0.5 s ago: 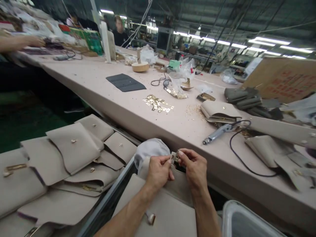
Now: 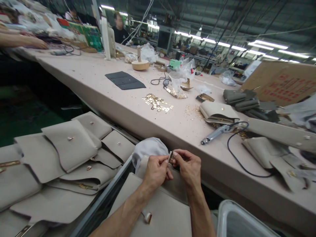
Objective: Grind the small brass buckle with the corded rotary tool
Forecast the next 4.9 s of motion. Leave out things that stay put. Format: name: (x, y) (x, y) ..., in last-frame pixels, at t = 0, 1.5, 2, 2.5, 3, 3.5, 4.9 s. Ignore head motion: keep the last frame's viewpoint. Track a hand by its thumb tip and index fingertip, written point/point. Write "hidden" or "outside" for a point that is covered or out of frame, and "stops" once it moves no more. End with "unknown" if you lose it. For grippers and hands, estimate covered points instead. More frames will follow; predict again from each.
beige leather flap bag: (159, 209) (158, 208) (156, 210) (159, 210) (159, 209) (157, 210) (168, 187)
left hand: (171, 160)/(175, 158) (170, 162)/(175, 156) (174, 164)/(175, 158) (173, 164)/(176, 166) (173, 166)/(178, 166) (174, 164)/(177, 168) (173, 158)/(173, 166)
right hand: (174, 153)/(173, 152) (173, 155)/(171, 153) (173, 155)/(172, 153) (176, 159)/(172, 155) (179, 161)/(175, 157) (176, 157)/(173, 156) (211, 130)/(216, 132)

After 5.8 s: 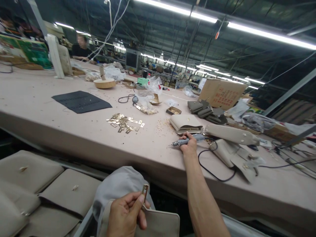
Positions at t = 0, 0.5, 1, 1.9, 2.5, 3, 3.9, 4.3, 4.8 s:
beige leather flap bag: (152, 227) (151, 225) (151, 228) (151, 231) (149, 235) (149, 236) outside stops

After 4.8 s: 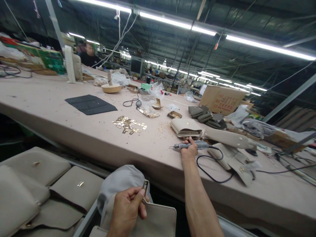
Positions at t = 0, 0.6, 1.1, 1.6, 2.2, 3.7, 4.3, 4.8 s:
gray corded rotary tool: (191, 145) (191, 161) (177, 167) (172, 168) (164, 170) (190, 143) stops
beige leather flap bag: (147, 225) outside outside outside outside (149, 224) (147, 226) (147, 229)
left hand: (147, 187)/(148, 197) (147, 186)/(149, 196) (147, 186)/(148, 196) (147, 188)/(148, 198) (147, 192)/(148, 205) (149, 185)/(149, 194) stops
right hand: (190, 136)/(192, 140) (183, 151)/(187, 153) (164, 161)/(166, 163) (154, 166)/(158, 169) (141, 179)/(150, 183) (188, 134)/(190, 137) (188, 134)/(190, 137) (190, 136)/(192, 139)

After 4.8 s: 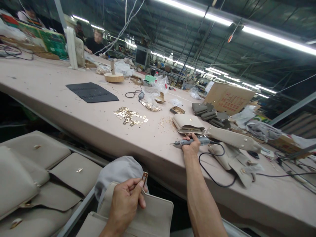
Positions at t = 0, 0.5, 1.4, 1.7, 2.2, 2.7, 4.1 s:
beige leather flap bag: (141, 221) (141, 223) (140, 223) (140, 224) (140, 224) (140, 224) (135, 232)

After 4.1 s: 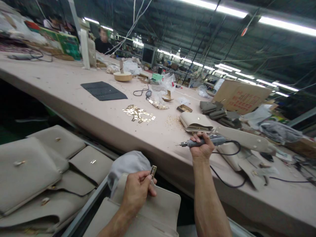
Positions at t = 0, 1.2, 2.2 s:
small brass buckle: (153, 171) (153, 171) (151, 180)
gray corded rotary tool: (203, 142) (182, 160) (170, 159)
beige leather flap bag: (146, 217) outside outside
left hand: (155, 173)/(157, 177) (154, 176)/(157, 180) (151, 179)/(156, 178)
right hand: (204, 133)/(205, 136) (167, 158)/(170, 162) (147, 165)/(156, 169)

